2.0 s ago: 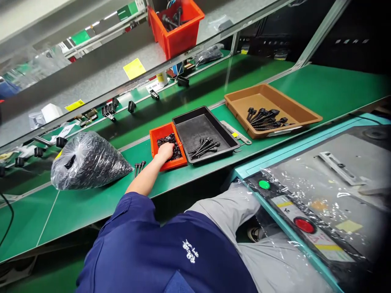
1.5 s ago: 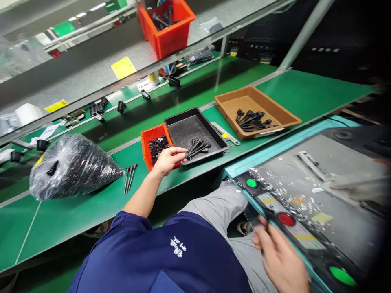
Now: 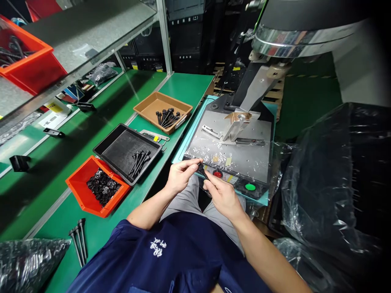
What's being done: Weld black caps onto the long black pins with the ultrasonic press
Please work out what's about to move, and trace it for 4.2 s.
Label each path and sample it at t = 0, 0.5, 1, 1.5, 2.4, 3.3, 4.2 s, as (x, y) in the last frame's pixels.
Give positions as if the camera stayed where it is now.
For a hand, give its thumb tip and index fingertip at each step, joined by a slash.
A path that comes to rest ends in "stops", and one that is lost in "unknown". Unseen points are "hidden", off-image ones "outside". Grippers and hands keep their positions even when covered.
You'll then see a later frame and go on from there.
long black pin: (203, 173) (218, 163) (221, 150) (223, 143) (236, 127) (235, 125) (232, 126)
small black cap: (200, 165) (218, 154) hidden hidden hidden hidden hidden
left hand: (199, 165)/(201, 161) (222, 159)/(222, 151) (228, 136)/(225, 135) (234, 129)/(229, 128) (250, 114)/(243, 113) (249, 113)/(245, 115) (245, 114)/(243, 115)
right hand: (206, 180)/(200, 169) (221, 167)/(218, 157) (245, 129)/(244, 123) (233, 120)/(234, 116) (256, 144)/(252, 145) (246, 154)/(242, 154) (241, 161)/(237, 161)

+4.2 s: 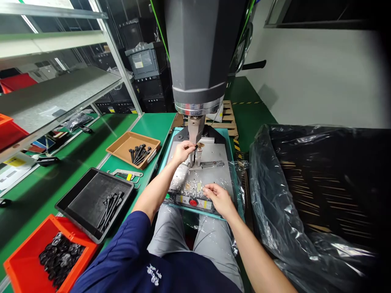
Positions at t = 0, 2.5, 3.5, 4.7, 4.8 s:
clear plastic film sheet: (200, 198) (198, 167) (201, 166) (197, 167) (196, 166)
left hand: (197, 147)/(196, 148) (156, 172)/(156, 169) (167, 197)/(160, 187) (162, 164)/(154, 158) (164, 162)/(157, 156)

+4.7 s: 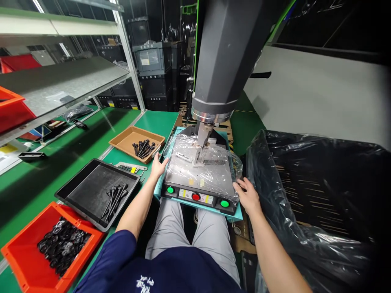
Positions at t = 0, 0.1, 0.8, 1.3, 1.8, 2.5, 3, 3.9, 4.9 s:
long black pin: (199, 153) (199, 153) (199, 153) (199, 153) (200, 153) (202, 155) (200, 177) (177, 191) (166, 199)
small black cap: hidden hidden hidden hidden hidden (202, 143) (203, 163) (175, 178) (160, 184)
clear plastic film sheet: (202, 163) (201, 162) (205, 206) (200, 208) (200, 200) stops
left hand: (168, 159)/(159, 153) (170, 157)/(162, 150) (166, 190)/(163, 193) (165, 196)/(161, 195) (159, 198)/(151, 189) (158, 201)/(155, 195) (186, 187)/(186, 178) (176, 189)/(181, 189) (163, 200)/(167, 194)
right hand: (234, 183)/(243, 178) (230, 179)/(238, 174) (243, 218)/(245, 219) (235, 212)/(242, 214) (204, 146)/(203, 141) (200, 143)/(200, 144) (203, 164)/(201, 161) (174, 183)/(178, 174) (158, 190)/(163, 181)

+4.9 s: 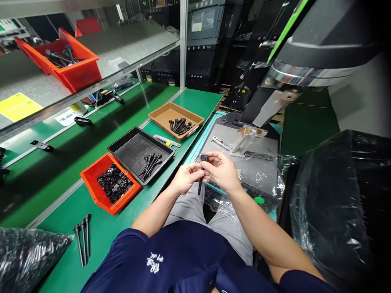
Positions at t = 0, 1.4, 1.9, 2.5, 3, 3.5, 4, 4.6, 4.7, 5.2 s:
long black pin: (201, 174) (196, 181) (195, 182) (195, 179) (196, 181) (196, 181) (195, 181) (195, 181) (195, 182) (192, 182)
small black cap: (203, 157) (200, 165) (198, 164) (198, 166) (199, 165) (198, 165) (199, 166) (198, 166) stops
left hand: (207, 171)/(208, 168) (204, 177)/(204, 175) (201, 176)/(202, 175) (201, 176)/(202, 176) (202, 176)/(202, 175) (201, 177)/(203, 175) (202, 178)/(203, 175) (200, 177)/(201, 175) stops
right hand: (201, 162)/(206, 156) (204, 165)/(199, 163) (202, 165)/(199, 163) (201, 166)/(198, 164) (205, 166)/(199, 164) (199, 165)/(200, 164) (200, 166)/(199, 164) (202, 166)/(200, 164) (200, 165)/(199, 164) (198, 167)/(194, 164)

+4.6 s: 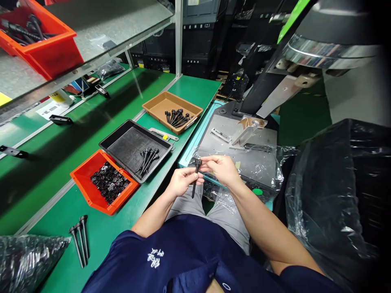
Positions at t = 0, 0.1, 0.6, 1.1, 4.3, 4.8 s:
long black pin: (195, 178) (195, 179) (192, 178) (187, 177) (129, 153) (129, 153)
small black cap: (198, 162) (197, 162) (195, 163) (188, 157) hidden hidden
left hand: (201, 175)/(202, 171) (200, 174)/(201, 172) (198, 174)/(199, 171) (189, 171)/(193, 166) (125, 178)/(128, 172) (115, 187)/(116, 187)

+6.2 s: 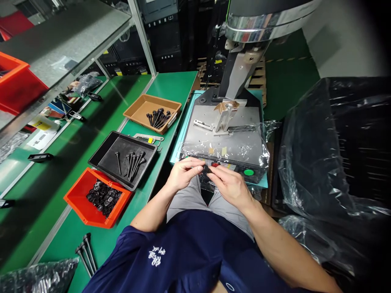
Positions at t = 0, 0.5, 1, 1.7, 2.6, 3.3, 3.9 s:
long black pin: (209, 172) (221, 159) (222, 118) (226, 113) (223, 116) stops
small black cap: (205, 168) (220, 153) hidden hidden hidden hidden hidden
clear plastic film sheet: (229, 159) (229, 159) (229, 159) (226, 163) (238, 154) (229, 132) (221, 127)
left hand: (203, 169)/(206, 164) (224, 160)/(223, 149) (227, 109)/(231, 105) (229, 103)/(229, 103) (213, 140)/(216, 139) (217, 118)/(210, 127) (205, 106)/(200, 115)
right hand: (210, 174)/(204, 168) (219, 159)/(213, 161) (246, 150)/(249, 142) (248, 166)/(247, 160) unknown

